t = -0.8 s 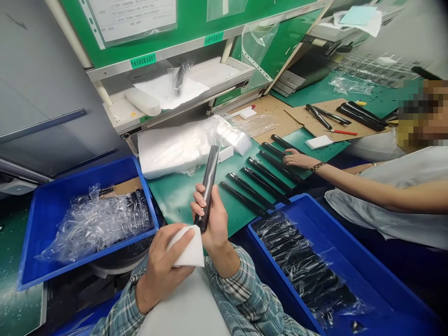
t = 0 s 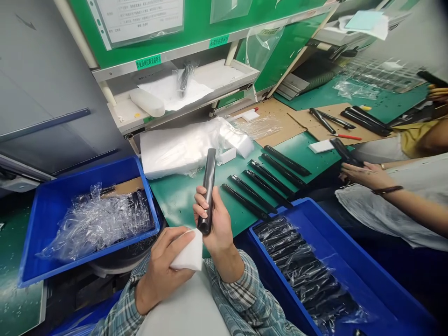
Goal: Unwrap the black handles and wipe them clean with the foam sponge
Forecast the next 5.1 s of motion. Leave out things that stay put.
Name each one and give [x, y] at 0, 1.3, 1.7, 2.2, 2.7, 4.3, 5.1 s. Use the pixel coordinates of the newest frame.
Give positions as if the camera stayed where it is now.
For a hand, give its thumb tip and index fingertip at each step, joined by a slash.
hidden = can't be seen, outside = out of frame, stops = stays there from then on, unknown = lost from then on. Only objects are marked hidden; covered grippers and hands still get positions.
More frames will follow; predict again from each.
white foam sponge: [189, 250] [190, 249] [190, 248] [191, 257] [183, 248] [183, 241] [134, 209]
glossy black handle: [207, 191] [206, 190] [206, 189] [210, 191] [204, 196] [231, 195] [237, 186]
left hand: [190, 253]/[196, 234] [185, 249]/[200, 238] [186, 250]/[200, 239] [190, 256]/[201, 243] [185, 251]/[191, 235] [183, 243]/[191, 230] [141, 207]/[138, 203]
right hand: [213, 180]/[207, 191] [220, 185]/[206, 197] [218, 184]/[205, 196] [218, 188]/[201, 200] [209, 187]/[207, 193] [238, 203]/[237, 197] [234, 190]/[237, 190]

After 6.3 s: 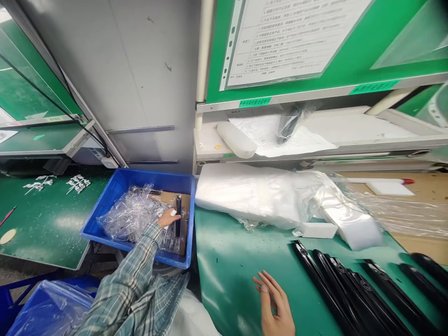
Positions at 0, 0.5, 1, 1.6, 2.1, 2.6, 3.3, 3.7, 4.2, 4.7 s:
white foam sponge: [174, 213] [198, 265] [198, 302] [205, 283] [175, 253] [187, 271] [212, 312] [213, 326] [210, 303] [247, 333]
glossy black handle: [178, 216] [212, 286] [242, 271] [243, 273] [318, 305] [292, 309] [271, 299] [267, 297] [274, 304] [259, 302]
clear plastic sleeve: [178, 218] [210, 285] [232, 279] [234, 280] [224, 271] hidden hidden hidden hidden hidden
left hand: [184, 211]/[181, 208] [205, 278]/[217, 272] [221, 289]/[225, 295] [219, 294]/[217, 290] [186, 255]/[183, 257] unknown
right hand: [262, 286]/[257, 275] [225, 231]/[212, 230] [248, 249]/[237, 249] [274, 252]/[253, 238] [364, 307]/[336, 286] [354, 305]/[330, 294] [340, 276]/[300, 261] [309, 264]/[284, 256] [300, 266]/[274, 250] [282, 265]/[252, 250]

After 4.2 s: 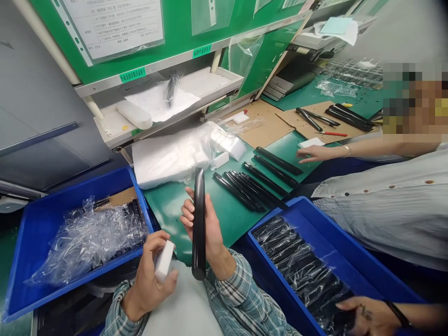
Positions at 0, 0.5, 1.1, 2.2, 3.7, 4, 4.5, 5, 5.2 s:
white foam sponge: [164, 260] [187, 257] [183, 238] [174, 270] [167, 264] [167, 263] [162, 255] [168, 253] [177, 254]
glossy black handle: [199, 224] [190, 230] [191, 232] [199, 226] [195, 218] [194, 220] [193, 212] [192, 204] [193, 204]
left hand: [177, 268]/[170, 244] [205, 275]/[193, 247] [189, 261]/[193, 242] [174, 290]/[181, 262] [165, 280]/[170, 254] [168, 279]/[173, 253] [160, 263]/[164, 236] [172, 264]/[172, 235] [186, 268]/[184, 239]
right hand: [203, 190]/[189, 190] [193, 197]/[177, 200] [192, 200]/[180, 204] [199, 190]/[191, 195] [196, 195]/[190, 184] [199, 194]/[190, 184] [194, 191]/[189, 186] [193, 193]/[190, 190] [195, 192]/[190, 192]

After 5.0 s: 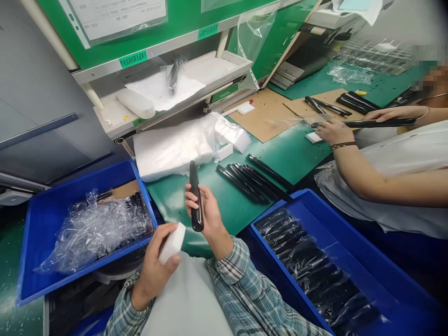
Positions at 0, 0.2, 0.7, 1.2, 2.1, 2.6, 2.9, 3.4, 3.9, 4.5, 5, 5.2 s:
white foam sponge: [172, 244] [182, 245] [192, 244] [193, 250] [187, 253] [180, 261] [194, 255] [182, 262] [201, 257] [179, 253] [175, 246] [183, 247]
glossy black handle: [195, 196] [196, 196] [206, 194] [208, 189] [206, 189] [210, 189] [208, 191] [218, 187] [223, 182] [206, 194] [211, 182] [209, 186]
left hand: [177, 254]/[177, 227] [191, 258]/[189, 230] [191, 246]/[203, 231] [196, 253]/[202, 231] [190, 259]/[198, 238] [186, 259]/[190, 239] [196, 257]/[198, 236] [187, 256]/[190, 237] [199, 254]/[207, 237] [181, 252]/[187, 237] [182, 252]/[181, 231] [189, 265]/[187, 228]
right hand: [197, 185]/[194, 182] [199, 184]/[194, 184] [206, 178]/[208, 192] [208, 177]/[211, 189] [209, 178]/[211, 194] [212, 173]/[215, 186] [212, 179]/[214, 189] [221, 172]/[222, 185] [224, 172]/[223, 186] [210, 177]/[206, 174] [216, 173]/[208, 172] [213, 173]/[211, 175]

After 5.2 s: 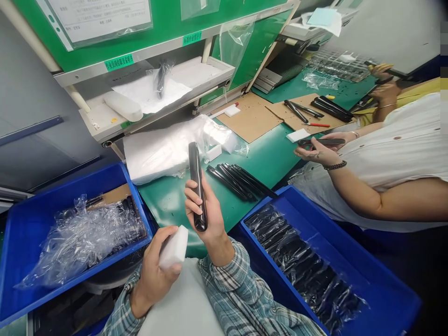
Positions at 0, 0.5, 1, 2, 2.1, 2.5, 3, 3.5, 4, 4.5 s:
white foam sponge: [174, 248] [188, 242] [186, 244] [166, 249] [172, 251] [188, 248] [184, 257] [186, 263] [168, 247] [162, 239]
glossy black handle: [197, 187] [197, 188] [198, 186] [197, 192] [196, 193] [203, 190] [204, 189] [206, 188] [200, 190] [208, 187]
left hand: [180, 266]/[177, 229] [192, 253]/[200, 229] [186, 257]/[195, 235] [174, 271]/[165, 227] [180, 275]/[172, 229] [189, 249]/[194, 228] [184, 259]/[188, 239] [184, 261]/[195, 243] [166, 250]/[173, 230] [162, 242]/[166, 226]
right hand: [201, 174]/[199, 176] [201, 180]/[202, 185] [200, 179]/[202, 184] [201, 182]/[203, 189] [200, 183]/[202, 190] [202, 183]/[207, 188] [207, 179]/[212, 190] [208, 180]/[213, 187] [201, 183]/[206, 192] [205, 196]/[207, 189]

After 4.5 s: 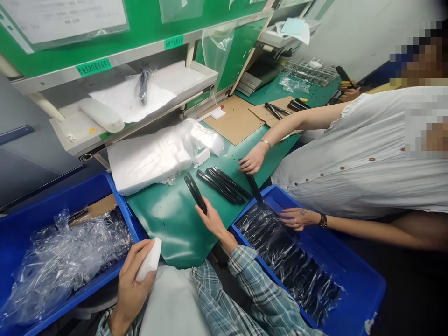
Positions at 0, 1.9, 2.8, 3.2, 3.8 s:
white foam sponge: [149, 259] [100, 307] [123, 263] [127, 250] [104, 261]
glossy black handle: [196, 194] [209, 199] stops
glossy black handle: hidden [103, 271] [137, 223] [152, 215] [178, 201]
clear plastic sleeve: hidden [111, 273] [136, 234] [147, 229] [142, 237]
left hand: [150, 262]/[153, 244] [111, 284]/[90, 275] [138, 267]/[131, 239] [140, 257]/[134, 226] [113, 257]/[119, 241]

